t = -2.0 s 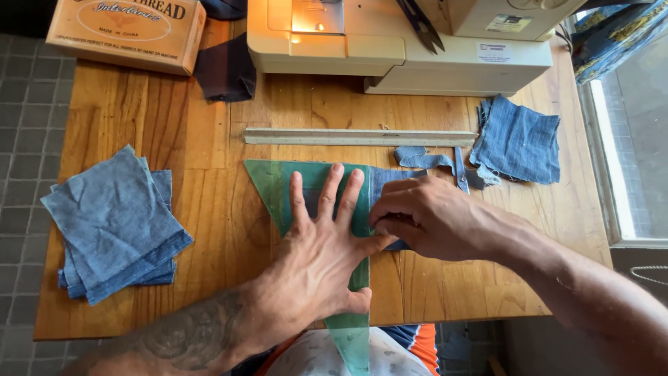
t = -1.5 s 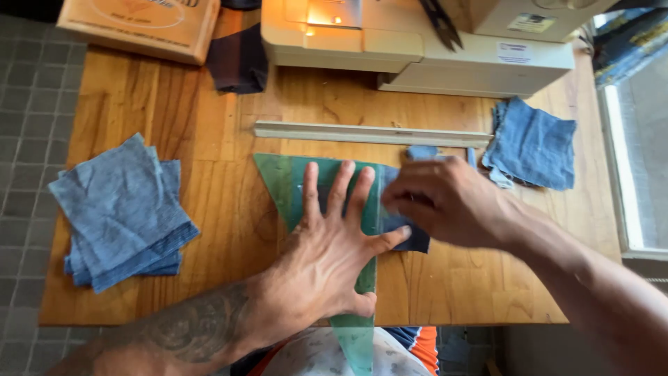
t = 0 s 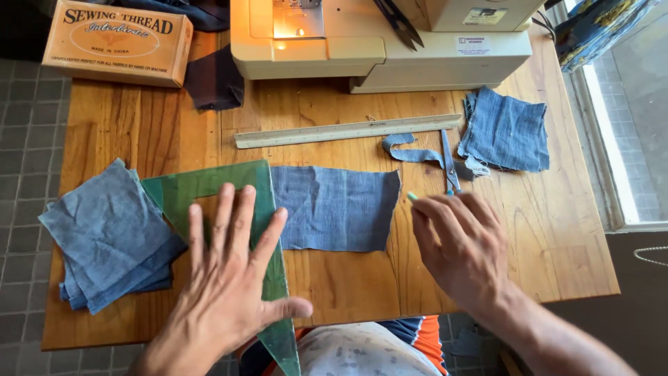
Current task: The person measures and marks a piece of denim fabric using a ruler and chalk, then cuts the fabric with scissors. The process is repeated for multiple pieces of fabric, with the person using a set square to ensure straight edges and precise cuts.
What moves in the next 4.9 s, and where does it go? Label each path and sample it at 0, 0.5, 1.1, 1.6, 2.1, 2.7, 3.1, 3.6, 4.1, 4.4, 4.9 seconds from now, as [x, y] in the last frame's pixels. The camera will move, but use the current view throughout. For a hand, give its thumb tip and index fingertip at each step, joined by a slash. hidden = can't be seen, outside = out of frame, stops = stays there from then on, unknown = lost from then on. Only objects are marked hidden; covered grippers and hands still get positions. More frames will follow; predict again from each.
light green chalk stick: [412, 196] [411, 222] stops
teal-handled scissors: [450, 175] [464, 184] [467, 190] [414, 289] [384, 267] [368, 265] [376, 278] [371, 268] [368, 262] [368, 271] [362, 267]
left hand: [309, 310]/[282, 205] [349, 208]/[323, 173] [355, 186]/[345, 174] [349, 193]/[353, 183] [348, 225]/[347, 195] [348, 237]/[344, 204] [345, 235]/[341, 202] [348, 236]/[345, 199] [350, 243]/[361, 199] [348, 246]/[357, 199] [350, 248]/[356, 199]
right hand: [411, 209]/[416, 205] [468, 219]/[481, 194] [474, 225]/[476, 189] [449, 331]/[411, 304] [427, 318]/[384, 288] [420, 313]/[376, 288] [409, 321]/[382, 295] [410, 317]/[380, 287] [414, 311]/[375, 281] [394, 326]/[378, 290] [390, 311]/[369, 279]

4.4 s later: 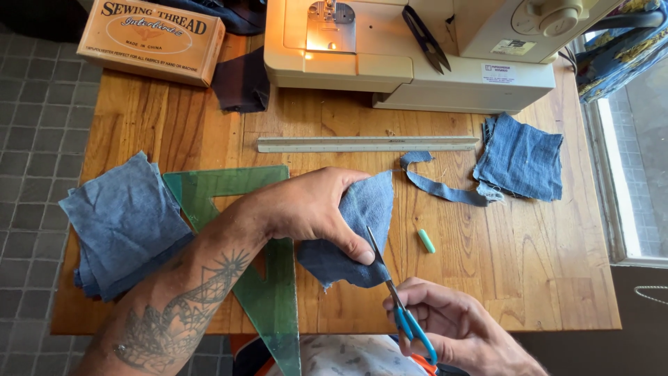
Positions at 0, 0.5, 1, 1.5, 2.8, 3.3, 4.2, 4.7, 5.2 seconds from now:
teal-handled scissors: [395, 295] [389, 290] [397, 293] [391, 289] [386, 284] [379, 283] [378, 283] [373, 282] [410, 263]
blue denim piece: [350, 230] [349, 230] [345, 248] [340, 250] [339, 258] [334, 260] [330, 263] [331, 267] [335, 261]
left hand: [371, 264]/[379, 217] [372, 267]/[377, 217] [369, 247]/[382, 213] [367, 252]/[381, 202] [364, 254]/[371, 174] [362, 253]/[371, 176] [360, 270]/[353, 252] [357, 278]/[355, 260] [375, 271]/[374, 224]
right hand: [409, 347]/[394, 309] [407, 332]/[385, 297] [418, 345]/[394, 302] [412, 332]/[382, 301] [407, 330]/[375, 291] [402, 330]/[376, 291] [402, 335]/[373, 294] [397, 335]/[368, 294] [409, 317]/[398, 271]

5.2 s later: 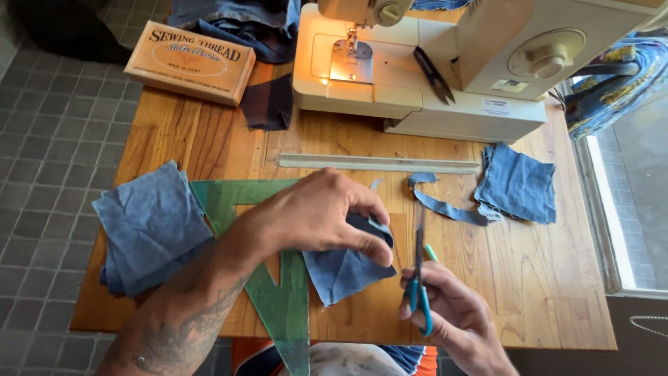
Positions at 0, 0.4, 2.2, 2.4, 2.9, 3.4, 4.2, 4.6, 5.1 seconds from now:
teal-handled scissors: [417, 269] [419, 264] [464, 249] stops
long white triangular ruler: [378, 164] [378, 164] [378, 164] [378, 164] [378, 164] [378, 164] [378, 164] [386, 160] [496, 156]
blue denim piece: [347, 266] [350, 255] [350, 255] [350, 255] [375, 234] [559, 174] [556, 181] stops
blue denim piece: [152, 223] [152, 223] [168, 222] [162, 225] [200, 264] [360, 251] [362, 253] [363, 254] [383, 248]
small denim offcut: [371, 228] [396, 181] hidden hidden hidden hidden hidden hidden hidden
left hand: [390, 267]/[386, 230] [395, 213]/[384, 198] [136, 197]/[128, 186] [130, 197]/[127, 195] [177, 237]/[177, 218] [360, 222]/[365, 217] [359, 310]/[382, 295] [354, 292]/[381, 281] [351, 214]/[344, 173]
right hand: [417, 319]/[406, 277] [429, 302]/[428, 272] [542, 195]/[538, 197] [449, 264]/[441, 250] [417, 242]/[415, 240] [568, 182]/[594, 161] [458, 213]/[458, 198] [423, 154]/[425, 154] [539, 227]/[544, 216]

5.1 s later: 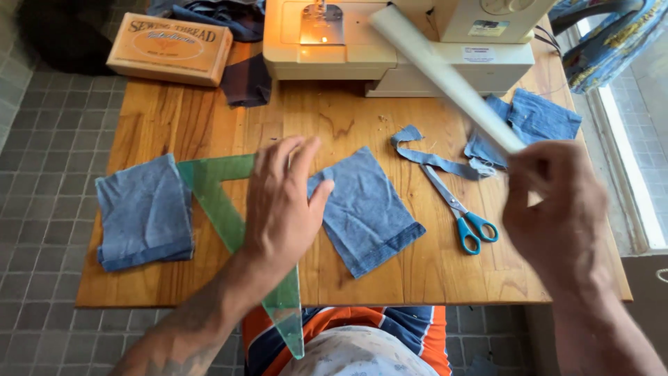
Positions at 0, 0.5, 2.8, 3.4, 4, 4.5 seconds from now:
light green chalk stick: hidden hidden [451, 227] [456, 227] [472, 228] [458, 206]
long white triangular ruler: [470, 104] [421, 205] hidden [412, 201] [429, 218] [439, 230]
left hand: [331, 182]/[316, 139] [384, 272]/[361, 170] unknown
right hand: [524, 175]/[526, 161] [450, 250]/[450, 236] [448, 229]/[449, 228] [641, 265]/[631, 258] [442, 250]/[444, 225] [438, 229]/[434, 217]

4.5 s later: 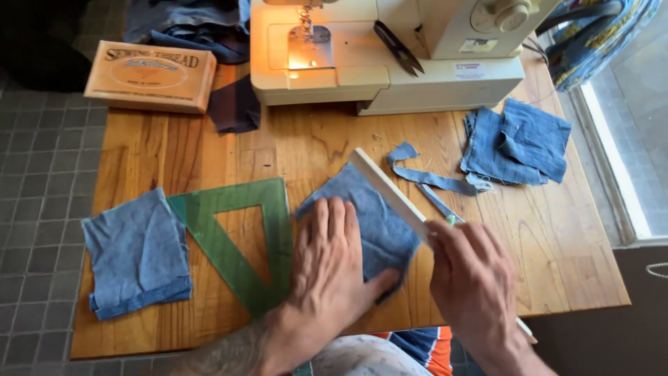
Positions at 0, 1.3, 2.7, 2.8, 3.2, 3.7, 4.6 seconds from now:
light green chalk stick: [451, 220] [433, 243] [425, 225] [430, 220] [421, 233] [449, 247] [423, 282]
long white triangular ruler: [433, 238] [406, 254] [409, 276] [409, 276] [411, 276] [413, 263] [393, 291]
blue denim piece: [362, 225] [380, 233] [377, 245] [378, 244] [378, 245] [380, 243] [384, 231]
left hand: [398, 274]/[349, 202] [421, 293]/[376, 210] [415, 312]/[387, 213] [417, 311]/[387, 212] [414, 309]/[388, 212] [422, 306]/[386, 209] [404, 324]/[371, 261]
right hand: [433, 241]/[429, 230] [423, 258]/[416, 239] [436, 221]/[424, 228] [436, 220]/[426, 222] [438, 232]/[425, 227] [432, 277]/[437, 253] [411, 299]/[413, 293]

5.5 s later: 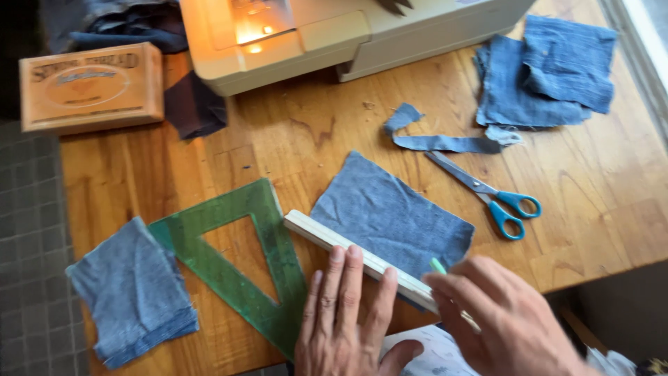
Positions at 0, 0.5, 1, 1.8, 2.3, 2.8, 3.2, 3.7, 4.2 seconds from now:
green transparent set square: [242, 261] [242, 261] [242, 261] [242, 261] [242, 261] [242, 261] [242, 261] [242, 261] [258, 274]
light green chalk stick: [438, 267] [415, 272] [410, 262] [399, 260] [430, 225] [548, 148] [555, 155] stops
long white triangular ruler: [402, 282] [409, 285] [405, 283] [404, 283] [406, 285] [435, 236] [235, 183] [234, 170] [229, 161]
blue denim piece: [390, 225] [390, 225] [390, 225] [390, 225] [390, 225] [390, 225] [376, 249] [391, 252] [391, 252]
left hand: [425, 346]/[386, 268] [426, 351]/[395, 272] [427, 354]/[385, 270] [420, 344]/[377, 268] [414, 345]/[377, 268] [321, 215]/[321, 223] [192, 216]/[185, 214] [192, 205]/[190, 203] [197, 190]/[197, 192]
right hand: [434, 300]/[426, 278] [425, 275]/[414, 272] [418, 266]/[410, 262] [410, 278]/[401, 265] [442, 242]/[436, 231] [554, 162]/[557, 154] [425, 336]/[410, 299] [387, 375]/[350, 373] [339, 359]/[298, 369]

